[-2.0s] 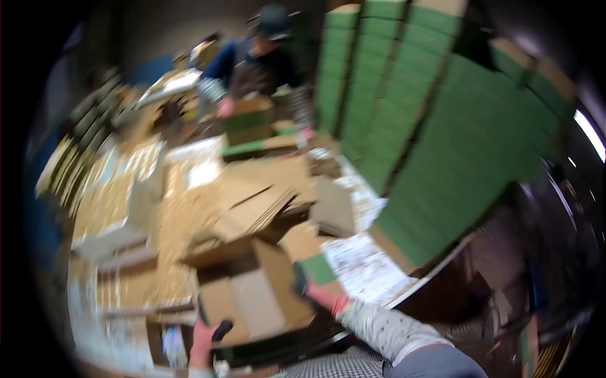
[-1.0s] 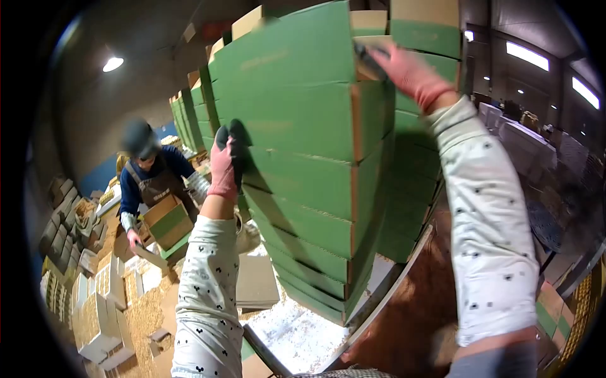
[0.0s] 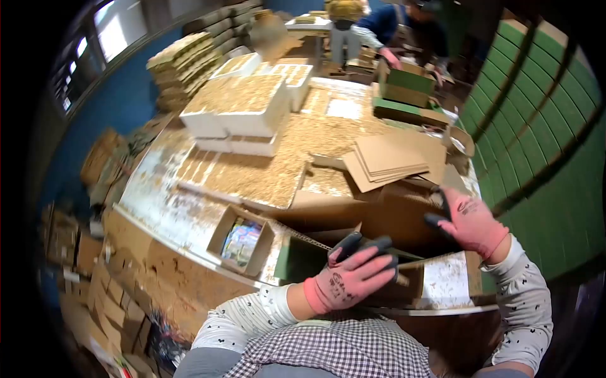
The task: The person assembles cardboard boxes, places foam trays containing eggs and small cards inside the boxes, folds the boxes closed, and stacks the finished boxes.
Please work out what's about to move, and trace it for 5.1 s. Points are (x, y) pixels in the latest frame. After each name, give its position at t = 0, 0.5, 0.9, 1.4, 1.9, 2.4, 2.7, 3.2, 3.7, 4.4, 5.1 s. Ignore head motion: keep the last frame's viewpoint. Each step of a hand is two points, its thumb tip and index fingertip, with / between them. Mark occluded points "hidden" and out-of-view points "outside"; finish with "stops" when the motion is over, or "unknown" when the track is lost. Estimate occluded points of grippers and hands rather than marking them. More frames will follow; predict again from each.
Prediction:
green and brown cardboard box: (379, 241) (388, 228) (366, 240) (368, 226) (367, 225) (363, 223) (363, 223) (363, 223) (363, 223) (363, 223) (361, 233)
white foam egg tray: (248, 106) (248, 106) (248, 106) (248, 106) (272, 118) (393, 199) (362, 218) (363, 226) (363, 226) hidden hidden
small colorful card: hidden hidden hidden hidden hidden hidden hidden (240, 231) (385, 205) hidden hidden
cardboard liner sheet: hidden hidden hidden hidden hidden hidden hidden (463, 176) (477, 146) (364, 227) (358, 237)
left hand: (379, 279)/(388, 268) (381, 216)/(377, 192) (369, 183)/(361, 162) (271, 143)/(258, 142) (250, 136)/(253, 135) (323, 217)/(312, 190) (268, 223)/(255, 206) (221, 237)/(217, 227) (307, 197)/(290, 164) (325, 244)/(330, 237) (320, 246)/(315, 223)
right hand: (435, 215)/(443, 185) (417, 273)/(413, 226) (412, 213)/(418, 192) (396, 262)/(399, 248) (394, 259)/(393, 226) (454, 227)/(450, 214) (410, 231)/(413, 212) (436, 164)/(445, 158) (470, 174)/(470, 167) (393, 248)/(396, 238) (400, 241)/(414, 223)

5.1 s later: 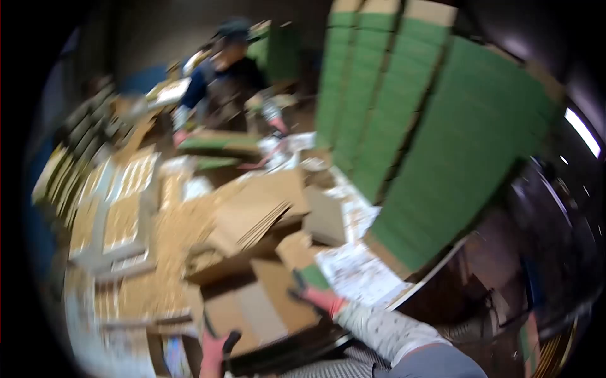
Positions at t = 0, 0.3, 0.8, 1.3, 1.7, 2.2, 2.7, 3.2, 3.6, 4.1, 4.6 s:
green and brown cardboard box: (256, 302) (344, 260) (536, 61) hidden hidden hidden hidden hidden hidden hidden hidden
green and brown cardboard box: (305, 263) (305, 263) (305, 263) (305, 263) (305, 263) (305, 263) (266, 304) (215, 304) (255, 296) (261, 296) (241, 285)
stack of green boxes: (454, 161) (454, 161) (454, 161) (462, 167) (438, 153) (452, 146) (397, 169) stops
cardboard liner sheet: (256, 307) (341, 270) hidden hidden hidden hidden hidden hidden hidden hidden hidden
left hand: (232, 331)/(216, 313) (300, 278)/(291, 258) (454, 59)/(442, 49) (410, 159)/(404, 147) (401, 239)/(393, 224) (422, 217)/(400, 199) (254, 290)/(229, 266) (245, 302)/(233, 279) (210, 290)/(191, 270) (226, 253)/(212, 241) (161, 275)/(163, 270)
right hand: (291, 292)/(295, 268) (400, 276)/(411, 227) (534, 93)/(537, 70) (511, 118)/(519, 98) (496, 249)/(501, 236) (474, 137)/(483, 125) (346, 278)/(339, 286) (273, 266)/(269, 235) (289, 303)/(260, 260) (281, 267)/(277, 242) (294, 309)/(286, 293)

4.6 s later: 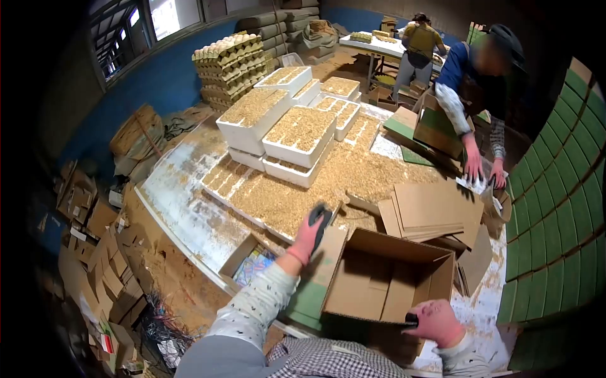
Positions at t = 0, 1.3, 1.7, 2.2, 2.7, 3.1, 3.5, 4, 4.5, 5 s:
green and brown cardboard box: (390, 279) (388, 281) (388, 281) (388, 281) (388, 281) (388, 281) (379, 287) (472, 339) (478, 338) (478, 338)
green and brown cardboard box: (312, 288) (312, 288) (312, 288) (312, 288) (312, 288) (312, 288) (312, 288) (388, 299) (386, 313) (395, 317)
white foam egg tray: (300, 134) (404, 282) (376, 283) (376, 283) (376, 283) hidden hidden hidden hidden hidden
small colorful card: hidden hidden (263, 262) (344, 251) (445, 301) hidden hidden hidden hidden hidden
cardboard liner sheet: (476, 257) (476, 257) (476, 257) (476, 257) (466, 191) (392, 291) (378, 297) (475, 336) hidden hidden
left hand: (318, 208)/(320, 203) (330, 281)/(316, 247) (262, 270)/(254, 255) (335, 271)/(345, 250) (414, 293)/(436, 264) (321, 286)/(323, 235) (345, 289)/(341, 266) (387, 263)/(382, 243) (403, 331)/(424, 312) (364, 317)/(367, 273)
right hand: (410, 331)/(417, 314) (448, 326)/(453, 301) (429, 293)/(433, 283) (461, 257)/(475, 257) (476, 252)/(472, 244) (449, 296)/(452, 287) (419, 303)/(431, 288) (465, 369)/(470, 367) (441, 336)/(463, 299) (428, 363)/(429, 323)

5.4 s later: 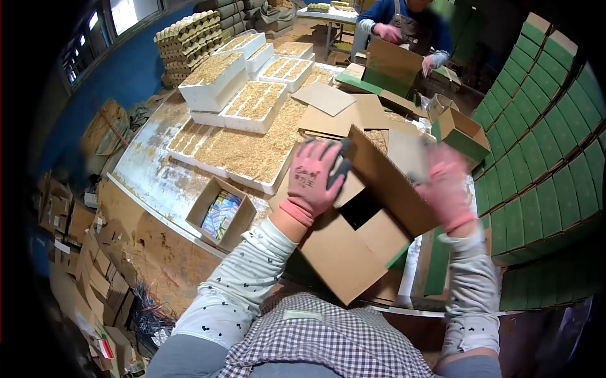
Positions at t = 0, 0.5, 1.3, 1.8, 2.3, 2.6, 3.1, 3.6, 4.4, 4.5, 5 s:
green and brown cardboard box: (358, 222) (337, 197) (337, 201) (333, 201) (333, 201) (333, 201) (333, 201) (333, 201) (462, 282) (483, 292) (476, 251)
green and brown cardboard box: (284, 254) (284, 254) (284, 254) (284, 254) (284, 254) (284, 254) (284, 254) (284, 254) (284, 254) (284, 254) (330, 246)
white foam egg tray: (256, 104) (256, 104) (271, 91) (366, 187) (328, 208) (328, 208) (328, 208) hidden hidden hidden hidden
small colorful card: hidden hidden hidden hidden hidden (222, 205) (378, 159) hidden hidden hidden hidden
cardboard liner sheet: (407, 153) (407, 153) (407, 153) (407, 153) (407, 153) (404, 162) (412, 109) (339, 204) (465, 291) (470, 283) (489, 250)
left hand: (343, 173)/(337, 148) (260, 168)/(273, 172) (237, 105)/(247, 106) (280, 197)/(278, 166) (235, 207)/(226, 192) (213, 205)/(210, 197) (303, 173)/(301, 128) (289, 205)/(303, 169) (426, 221)/(432, 216) (454, 206)/(455, 210) (342, 195)/(346, 176)
right hand: (392, 195)/(396, 171) (374, 251)/(385, 233) (360, 235)/(357, 199) (418, 231)/(425, 213) (367, 223)/(366, 218) (410, 171)/(425, 167) (423, 148)/(421, 137) (402, 203)/(405, 192) (454, 335)/(453, 325) (465, 337)/(463, 329) (512, 280)/(528, 282)

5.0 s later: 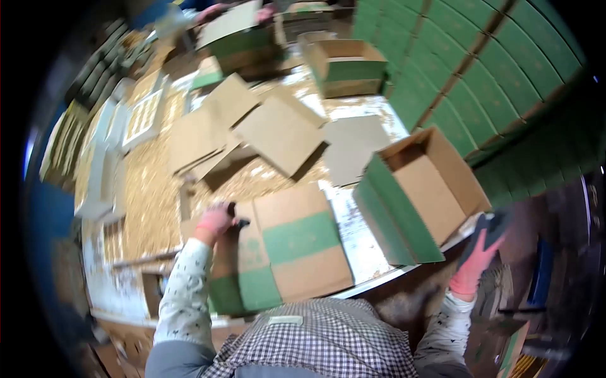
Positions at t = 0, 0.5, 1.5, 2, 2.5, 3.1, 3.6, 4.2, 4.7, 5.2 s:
green and brown cardboard box: (279, 248) (267, 263) (226, 282) (244, 273) (247, 250) (241, 248) (244, 244) stops
white foam egg tray: (151, 232) (151, 232) (151, 232) (151, 232) (151, 232) (131, 219) (232, 246) (244, 248) (244, 248) hidden
cardboard liner sheet: (279, 135) (279, 135) (279, 135) (279, 135) (279, 135) (279, 135) (279, 135) (279, 135) (279, 131) (225, 241)
left hand: (239, 216)/(232, 195) (246, 238)/(227, 218) (181, 287)/(161, 253) (187, 234)/(170, 222) (183, 269)/(174, 261) (127, 260)/(131, 248) (165, 296)/(152, 257) (156, 294)/(149, 285) (138, 309)/(135, 308) (176, 280)/(163, 258)
right hand: (476, 224)/(501, 213) (233, 287)/(194, 243) (342, 338)/(277, 303) (255, 238)/(246, 212) (286, 292)/(283, 279) (269, 298)/(243, 265) (288, 282)/(283, 226) (285, 251)/(281, 234) (297, 131)/(321, 107) (267, 266)/(253, 267)

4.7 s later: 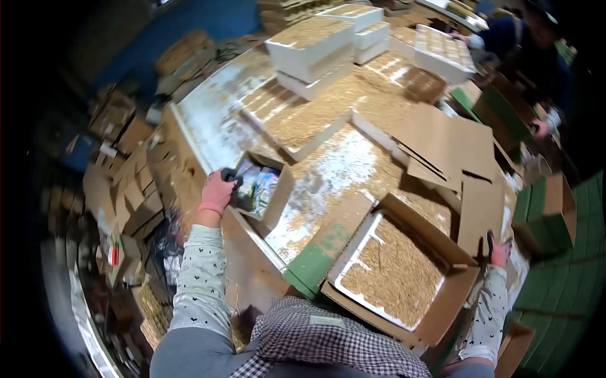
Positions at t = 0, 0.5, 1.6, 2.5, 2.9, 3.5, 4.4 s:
green and brown cardboard box: (400, 272) (400, 272) outside (507, 360) stops
green and brown cardboard box: (327, 250) (327, 250) (327, 250) (384, 284) (383, 288) (406, 280) (397, 257)
cardboard liner sheet: (480, 215) (423, 283) outside outside hidden hidden hidden
left hand: (235, 181)/(232, 175) (392, 292)/(417, 273) (476, 342)/(489, 321) (403, 272)/(416, 244) (359, 347)/(378, 346) (406, 261)/(397, 236) (303, 47)/(275, 54)
right hand: (490, 234)/(514, 239) (425, 329)/(419, 320) outside unknown

